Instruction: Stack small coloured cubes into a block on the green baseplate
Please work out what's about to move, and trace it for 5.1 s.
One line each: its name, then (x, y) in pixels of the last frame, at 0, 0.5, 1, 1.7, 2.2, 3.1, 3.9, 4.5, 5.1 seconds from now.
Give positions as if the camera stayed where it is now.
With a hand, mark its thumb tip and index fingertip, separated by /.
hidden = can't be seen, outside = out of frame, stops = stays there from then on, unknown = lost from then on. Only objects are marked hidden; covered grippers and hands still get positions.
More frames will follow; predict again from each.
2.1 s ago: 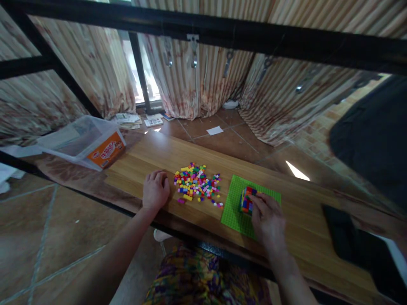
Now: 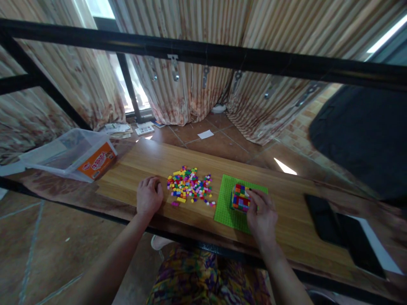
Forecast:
small white brick: (207, 203) (207, 203) (207, 203) (207, 203) (225, 211) hidden (205, 204) stops
right hand: (253, 201)/(245, 191) (247, 205)/(237, 193) (251, 208)/(240, 192) (208, 203)/(206, 204) (226, 209)/(221, 207) (223, 205)/(219, 205) (215, 190)/(209, 187) (214, 192)/(213, 195) (237, 200)/(235, 198)

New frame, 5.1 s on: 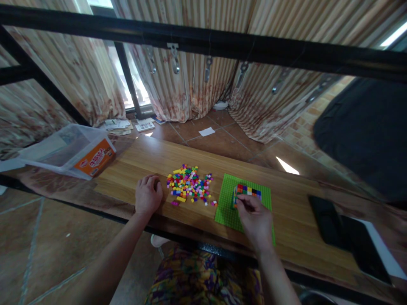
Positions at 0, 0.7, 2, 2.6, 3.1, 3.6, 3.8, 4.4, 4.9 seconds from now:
small orange brick: hidden hidden hidden hidden hidden hidden hidden (213, 204) (209, 214)
left hand: (160, 183)/(160, 179) (161, 183)/(161, 180) (160, 183)/(161, 180) (160, 183)/(161, 180) (160, 183)/(161, 180) (160, 183)/(161, 180) (160, 183)/(161, 180) (164, 188)/(162, 182) (211, 229)/(203, 243)
right hand: (239, 201)/(237, 199) (243, 198)/(240, 198) (244, 202)/(240, 198) (247, 205)/(243, 198) (218, 205)/(212, 203) (207, 196)/(204, 198) (208, 197)/(207, 198) (209, 204)/(207, 203) (208, 237)/(202, 236)

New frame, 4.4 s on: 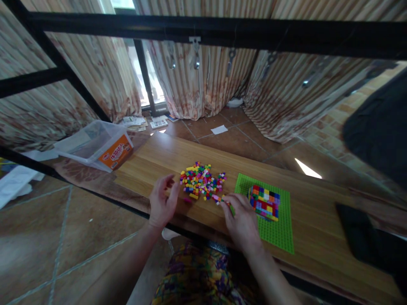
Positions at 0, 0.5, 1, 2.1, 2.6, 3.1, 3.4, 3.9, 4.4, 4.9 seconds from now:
small orange brick: (226, 202) (222, 212) (216, 224) hidden hidden hidden hidden hidden hidden hidden
small green brick: hidden hidden (232, 227) (218, 202) (232, 210) (240, 213) (245, 205) (253, 194) stops
left hand: (178, 183)/(176, 177) (224, 228)/(215, 241) (220, 221)/(220, 230) (207, 206)/(209, 203) (224, 214)/(228, 205) (239, 217)/(241, 213) (243, 205)/(247, 206) (252, 197)/(253, 198) (252, 196)/(254, 200) (250, 196)/(250, 203)
right hand: (223, 202)/(220, 202) (221, 235)/(215, 233) (232, 230)/(232, 226) (218, 203)/(216, 198) (236, 211)/(232, 197) (250, 215)/(242, 199) (266, 220)/(259, 207) (306, 230)/(302, 222) (297, 215)/(294, 211) (277, 209)/(274, 205)

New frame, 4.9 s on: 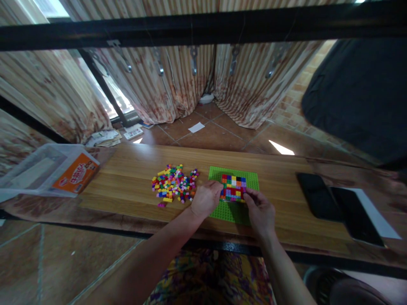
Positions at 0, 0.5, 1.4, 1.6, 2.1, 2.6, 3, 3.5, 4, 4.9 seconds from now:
small blue brick: hidden hidden hidden hidden hidden hidden hidden (187, 186) (205, 202) (234, 189)
left hand: (220, 187)/(221, 194) (198, 193)/(203, 190) (143, 190)/(143, 185) stops
right hand: (244, 193)/(244, 190) (252, 198)/(252, 195) (199, 196)/(195, 191) (193, 195)/(189, 191) (196, 196)/(193, 190) (191, 182)/(187, 182) (188, 182)/(186, 182) (187, 187)/(184, 187) (203, 203)/(204, 198) (236, 185)/(235, 185)

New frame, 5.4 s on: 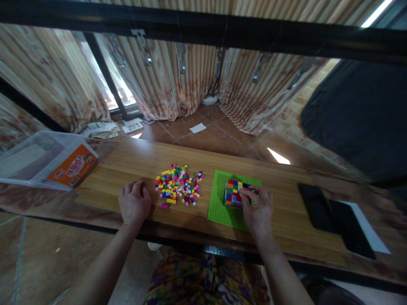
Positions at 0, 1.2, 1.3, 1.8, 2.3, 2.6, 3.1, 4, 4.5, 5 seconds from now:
small dark purple brick: hidden hidden hidden hidden (164, 197) (164, 196) (166, 195) (241, 209) (246, 198) (240, 193)
right hand: (243, 193)/(239, 192) (198, 211)/(195, 207) (195, 211)/(193, 207) (165, 202)/(162, 202) (163, 196)/(163, 197) (164, 196)/(164, 195) (165, 197)/(162, 197) (247, 209)/(243, 205) (250, 201)/(247, 197) (244, 197)/(238, 194)

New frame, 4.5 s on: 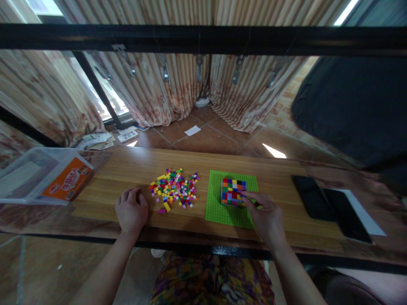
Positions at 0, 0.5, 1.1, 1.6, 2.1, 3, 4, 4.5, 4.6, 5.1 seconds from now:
right hand: (244, 198)/(242, 194) (239, 194)/(234, 191) (240, 194)/(234, 190) (240, 194)/(237, 189) (236, 188)/(247, 179) (239, 187)/(245, 181) (241, 196)/(244, 187) (181, 209)/(178, 206) (180, 207)/(178, 205) (178, 206)/(175, 208)

